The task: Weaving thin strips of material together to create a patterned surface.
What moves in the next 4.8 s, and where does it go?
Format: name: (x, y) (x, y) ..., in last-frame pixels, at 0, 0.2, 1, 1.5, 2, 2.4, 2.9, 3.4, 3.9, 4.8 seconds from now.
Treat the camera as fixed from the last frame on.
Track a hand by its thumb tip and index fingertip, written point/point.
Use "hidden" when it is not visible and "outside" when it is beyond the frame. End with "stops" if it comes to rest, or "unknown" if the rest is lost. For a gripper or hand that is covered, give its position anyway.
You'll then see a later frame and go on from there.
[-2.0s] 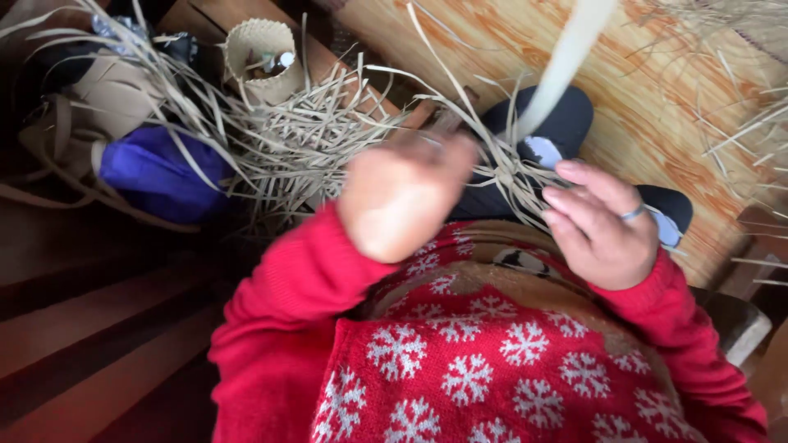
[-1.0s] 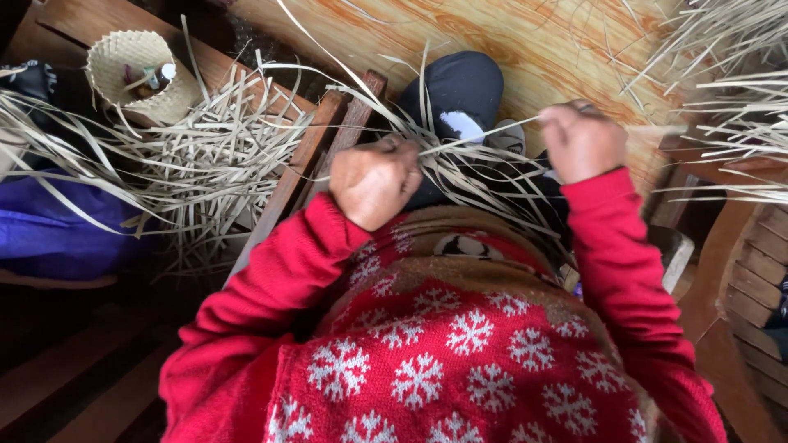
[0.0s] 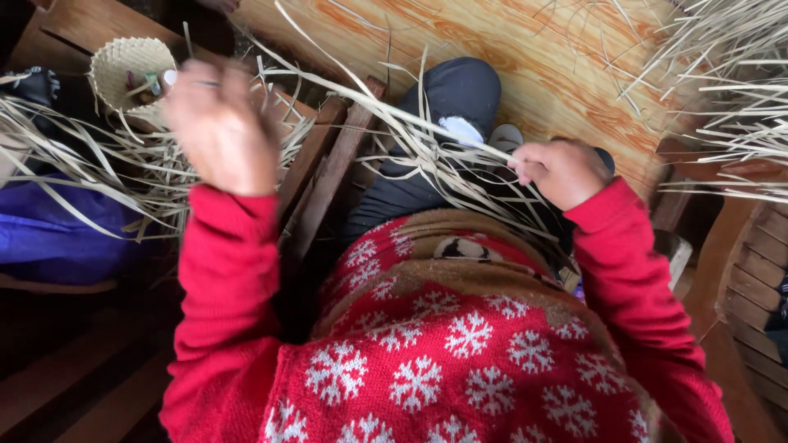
long pale straw strip: (406, 118) (390, 129) (354, 152) (371, 87) (485, 119) (480, 120) (487, 120) (497, 138) (460, 128) hidden
left hand: (270, 107)/(267, 82) (459, 195)/(461, 210) (299, 46)/(322, 61) (408, 126)/(399, 124) (423, 163)/(420, 157) stops
right hand: (519, 168)/(514, 174) (491, 174)/(483, 174) (456, 267)/(442, 265) (473, 152)/(484, 142) (428, 155)/(435, 144) (425, 158)/(427, 147) (436, 157)/(446, 150) (456, 166)/(462, 168) (435, 167)/(442, 170) (427, 151)/(423, 159)

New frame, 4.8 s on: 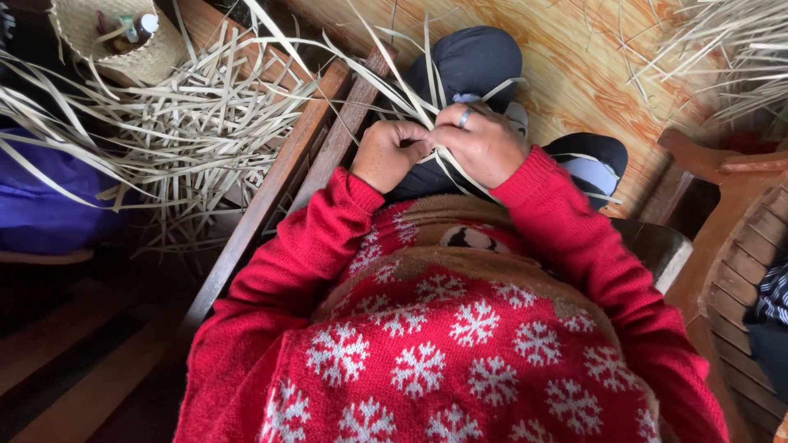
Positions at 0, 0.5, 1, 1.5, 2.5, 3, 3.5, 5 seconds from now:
left hand: (432, 144)/(438, 135) (434, 146)/(423, 144) (439, 142)/(432, 150) (434, 150)/(432, 146) (440, 145)/(443, 139) (440, 146)/(439, 146) (437, 141)/(438, 136) (450, 161)/(441, 146)
right hand: (441, 131)/(436, 140) (443, 130)/(442, 137) (442, 139)/(439, 147) (443, 134)/(440, 142) (453, 132)/(445, 144) (448, 135)/(448, 140) (524, 167)/(504, 155) (447, 152)/(445, 146)

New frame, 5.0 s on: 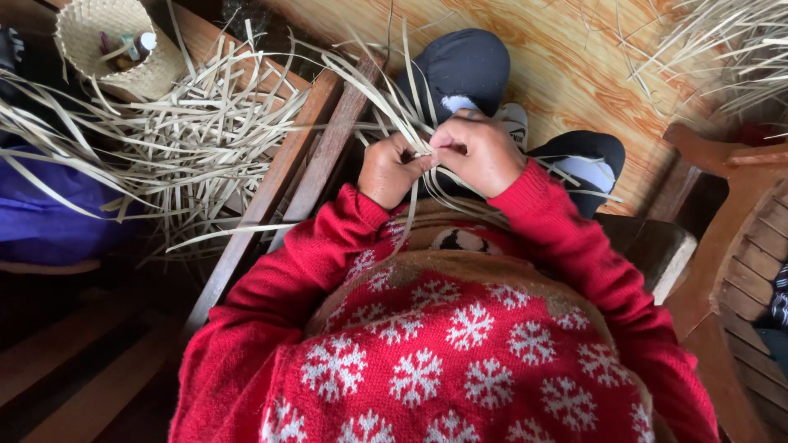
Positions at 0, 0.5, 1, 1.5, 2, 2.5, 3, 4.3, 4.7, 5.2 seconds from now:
left hand: (439, 160)/(429, 146) (440, 165)/(425, 147) (428, 157)/(417, 139) (434, 161)/(423, 147) (436, 154)/(435, 149) (431, 156)/(427, 155) (417, 160)/(408, 184) (428, 164)/(422, 162) (413, 149)/(420, 155) (430, 158)/(425, 157)
right hand: (434, 151)/(432, 145) (427, 152)/(422, 159) (433, 148)/(431, 136) (431, 150)/(429, 149) (436, 156)/(433, 139) (433, 158)/(427, 134) (440, 151)/(442, 124) (439, 160)/(432, 136) stops

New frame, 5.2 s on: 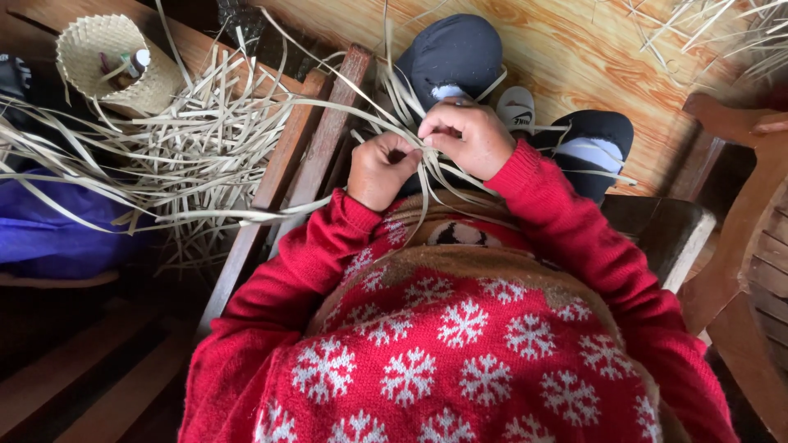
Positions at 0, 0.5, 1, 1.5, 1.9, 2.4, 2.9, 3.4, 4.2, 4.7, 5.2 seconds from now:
left hand: (422, 152)/(417, 151) (420, 152)/(420, 150) (425, 153)/(426, 147) (426, 144)/(426, 139) (426, 145)/(424, 139) (429, 145)/(428, 136) (429, 148)/(427, 140) (425, 152)/(424, 141) (428, 153)/(430, 143) (424, 142)/(424, 133) (421, 145)/(424, 138)
right hand: (424, 139)/(422, 132) (410, 145)/(418, 143) (435, 176)/(435, 174) (439, 164)/(440, 161) (442, 167)/(444, 152) (436, 145)/(429, 143) (425, 184)/(428, 175) (438, 157)/(443, 149) (425, 182)/(445, 178) (429, 173)/(447, 170) (432, 165)/(444, 163)

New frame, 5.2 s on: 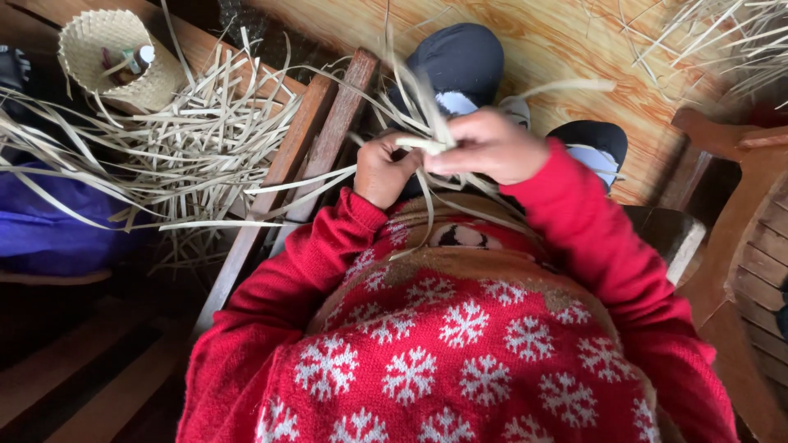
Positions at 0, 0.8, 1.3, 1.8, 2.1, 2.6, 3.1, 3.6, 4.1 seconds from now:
woven piece of pale straw strips: (431, 150) (443, 117) (473, 96) (429, 138) (440, 133) (439, 130) (439, 138) (442, 133) (427, 131)
left hand: (424, 149)/(427, 143) (427, 122)/(424, 116) (247, 42)/(248, 42) (432, 77)/(426, 76) outside (408, 149)/(411, 127) (431, 138)/(426, 137) (433, 138)/(425, 130) (426, 132)/(420, 130)
right hand: (437, 167)/(449, 166) (437, 128)/(452, 86) (490, 109)/(496, 106) (459, 152)/(454, 136) (462, 155)/(466, 142) (456, 150)/(464, 139) (466, 139)/(469, 126) (509, 149)/(497, 127) (437, 130)/(435, 127)

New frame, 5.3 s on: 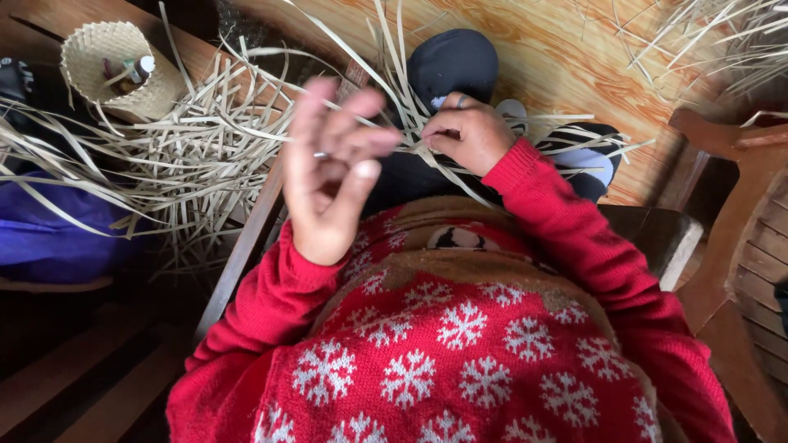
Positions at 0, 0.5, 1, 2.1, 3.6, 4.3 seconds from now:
woven piece of pale straw strips: (419, 145) (418, 144) (430, 143) (436, 154) (425, 147) (428, 147)
left hand: (375, 170)/(329, 97) (403, 164)/(397, 154) (418, 149)/(414, 150) (426, 160)/(427, 162) (427, 158)/(430, 153) (423, 157)/(419, 172)
right hand: (427, 139)/(424, 135) (427, 141)/(427, 134) (440, 129)/(437, 123) (441, 150)/(440, 138) (414, 143)/(415, 149) (425, 144)/(432, 150)

